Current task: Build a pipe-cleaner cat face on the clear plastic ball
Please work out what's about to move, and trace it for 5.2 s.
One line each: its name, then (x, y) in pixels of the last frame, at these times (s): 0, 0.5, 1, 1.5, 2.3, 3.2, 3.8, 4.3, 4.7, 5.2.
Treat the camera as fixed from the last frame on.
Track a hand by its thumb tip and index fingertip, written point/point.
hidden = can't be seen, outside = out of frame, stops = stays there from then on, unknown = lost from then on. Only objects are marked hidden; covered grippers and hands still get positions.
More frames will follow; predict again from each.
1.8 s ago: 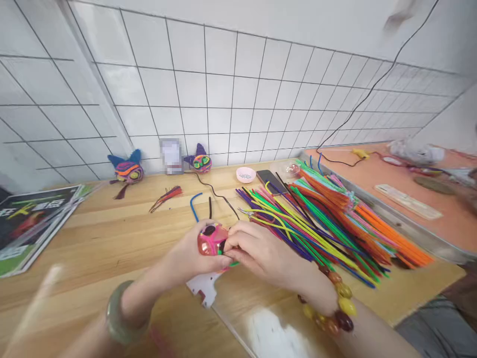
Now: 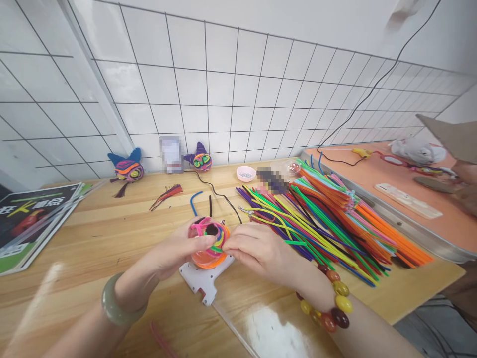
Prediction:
plastic ball with pipe-cleaner cat face: (209, 243) (208, 247) (208, 254) (206, 255) (208, 262) (211, 257) (215, 253) stops
green pipe cleaner: (257, 244) (259, 240) (261, 253) (257, 250) (258, 254) (243, 253) (247, 252) (251, 240) stops
left hand: (217, 239)/(220, 229) (219, 241)/(220, 233) (221, 247)/(227, 247) (219, 248)/(224, 250) (221, 259)/(227, 250) (224, 244)/(231, 250) (230, 269)/(230, 241) (224, 263)/(225, 235) (222, 262)/(223, 237) (222, 264)/(223, 240)
right hand: (230, 252)/(223, 253) (232, 253)/(223, 256) (233, 264)/(221, 267) (234, 259)/(222, 264) (228, 272)/(227, 271) (229, 265)/(234, 257) (232, 263)/(234, 256) (236, 250)/(235, 249) (235, 248)/(235, 250) (234, 249)/(233, 252)

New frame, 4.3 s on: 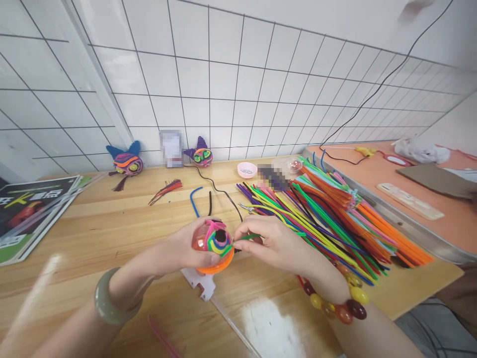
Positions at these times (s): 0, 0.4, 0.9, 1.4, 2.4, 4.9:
plastic ball with pipe-cleaner cat face: (213, 246) (214, 246) (215, 247) (216, 248) (216, 246) (213, 232)
green pipe cleaner: (251, 237) (250, 236) (252, 236) (254, 237) (251, 236) (252, 200)
left hand: (223, 259)/(225, 231) (221, 258)/(223, 233) (222, 260)/(223, 236) (223, 249)/(225, 238) (221, 241)/(227, 231) (221, 220)/(218, 216)
right hand: (236, 246)/(235, 245) (235, 244)/(235, 246) (234, 245)/(233, 248) (238, 245)/(235, 248) (233, 244)/(232, 242) (225, 235)/(227, 232)

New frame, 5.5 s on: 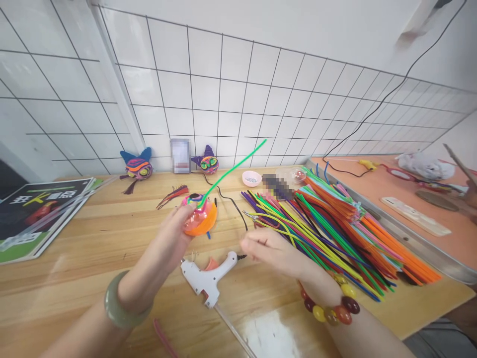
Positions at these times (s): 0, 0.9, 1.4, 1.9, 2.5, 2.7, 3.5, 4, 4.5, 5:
plastic ball with pipe-cleaner cat face: hidden (192, 211) (201, 216) (200, 217) (199, 216) (199, 216) (201, 217) (201, 218) (190, 211) (182, 205)
green pipe cleaner: hidden (218, 173) (234, 180) (234, 179) (236, 183) (233, 180) (236, 181) (239, 184) (225, 176) (212, 168)
white hot glue gun: (207, 278) (247, 229) (247, 229) (247, 228) (248, 228) (248, 227) (248, 227) (247, 230) (250, 230) (216, 271)
right hand: (240, 244)/(251, 260) (237, 241)/(235, 234) (239, 242)/(242, 244) (240, 241)/(241, 243) (241, 241)/(241, 241) (241, 241)/(241, 241) (241, 241)/(239, 237) (240, 242)/(239, 241) (242, 240)/(244, 243) (226, 277)/(224, 277)

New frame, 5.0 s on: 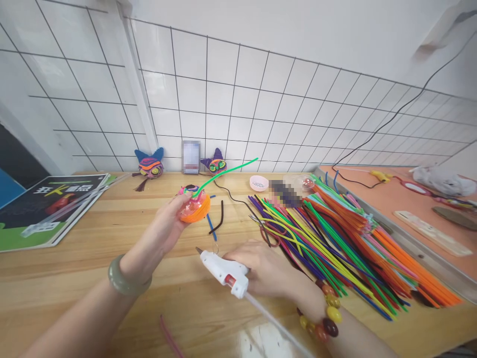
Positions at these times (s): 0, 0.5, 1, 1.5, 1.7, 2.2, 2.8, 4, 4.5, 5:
plastic ball with pipe-cleaner cat face: (193, 205) (213, 219) (229, 242) (229, 243) (229, 245) (229, 252) (227, 253) (231, 255) (231, 252) (230, 250)
green pipe cleaner: (224, 171) (254, 193) (267, 242) (265, 245) (266, 245) (271, 246) (268, 250) (273, 250) (264, 255) (264, 260)
left hand: (194, 195)/(201, 193) (218, 210)/(221, 206) (241, 233)/(241, 233) (244, 235)/(242, 236) (244, 236)/(243, 236) (242, 241)/(243, 248) (238, 242)/(244, 241) (241, 258)/(242, 240) stops
right hand: (233, 279)/(231, 279) (245, 246)/(238, 236) (248, 246)/(242, 243) (250, 250)/(241, 247) (251, 251)/(240, 249) (251, 254)/(240, 252) (253, 256)/(241, 252) (252, 259)/(245, 256) (254, 255)/(251, 259) (254, 262)/(251, 266)

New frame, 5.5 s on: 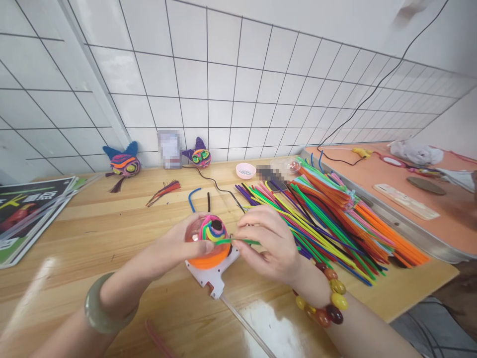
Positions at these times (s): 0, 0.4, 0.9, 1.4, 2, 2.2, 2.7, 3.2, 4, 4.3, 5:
plastic ball with pipe-cleaner cat face: (209, 241) (172, 204) (162, 199) (167, 202) (188, 211) (198, 216) (202, 218) (202, 220) (201, 220) (201, 221) (207, 224)
green pipe cleaner: (244, 241) (205, 170) (189, 160) (193, 163) (217, 173) (235, 181) (244, 184) (244, 184) (243, 188) (236, 182) (214, 246)
red-handled pliers: hidden (259, 218) (257, 220) (256, 214) (247, 227) (239, 234) (235, 245) (233, 245) (232, 247) (231, 248) (257, 216)
left hand: (218, 243)/(222, 227) (175, 193)/(178, 190) (162, 187)/(167, 184) (167, 191)/(172, 187) (185, 199)/(195, 195) (197, 207)/(202, 197) (211, 216)/(204, 197) (213, 217)/(203, 200) (215, 217)/(200, 200) (215, 218)/(201, 202) (207, 218)/(209, 205)
right hand: (240, 242)/(237, 242) (228, 252)/(228, 256) (257, 204)/(255, 211) (255, 217)/(255, 209) (237, 233)/(233, 206) (230, 244)/(228, 216) (233, 245)/(224, 223) (229, 241)/(224, 227) (229, 242)/(224, 227) (230, 241)/(222, 226) (258, 214)/(257, 213)

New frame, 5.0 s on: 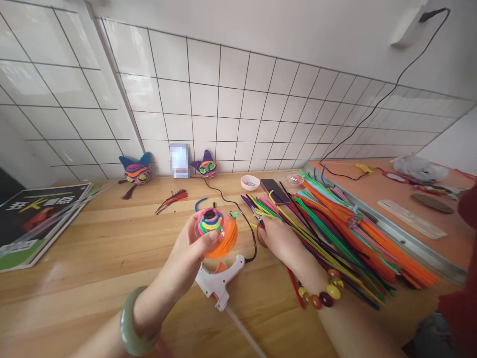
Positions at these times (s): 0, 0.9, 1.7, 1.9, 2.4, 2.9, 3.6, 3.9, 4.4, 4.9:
plastic ball with pipe-cleaner cat face: (216, 233) (218, 241) (220, 239) (219, 239) (189, 213) (194, 218) (199, 220) (203, 223) stops
white hot glue gun: (216, 282) (216, 282) (216, 282) (216, 282) (212, 284) (213, 285) (263, 230) (263, 226) (260, 228) (260, 227)
red-handled pliers: (262, 228) hidden hidden hidden (257, 237) (257, 237) hidden hidden hidden hidden
left hand: (218, 228)/(218, 215) (227, 235)/(223, 222) (227, 236)/(227, 221) (224, 234)/(226, 220) (189, 206)/(196, 197) (191, 210)/(201, 200) (203, 225)/(200, 196) (212, 228)/(205, 198) (211, 231)/(208, 203) (214, 230)/(201, 195)
right hand: (263, 226)/(262, 224) (242, 250)/(227, 236) (242, 250)/(229, 235) (244, 248)/(230, 231) (240, 275)/(221, 273) (238, 277)/(216, 271) (248, 242)/(243, 243) (247, 236)/(241, 232) (244, 238)/(239, 236) (245, 236)/(238, 235)

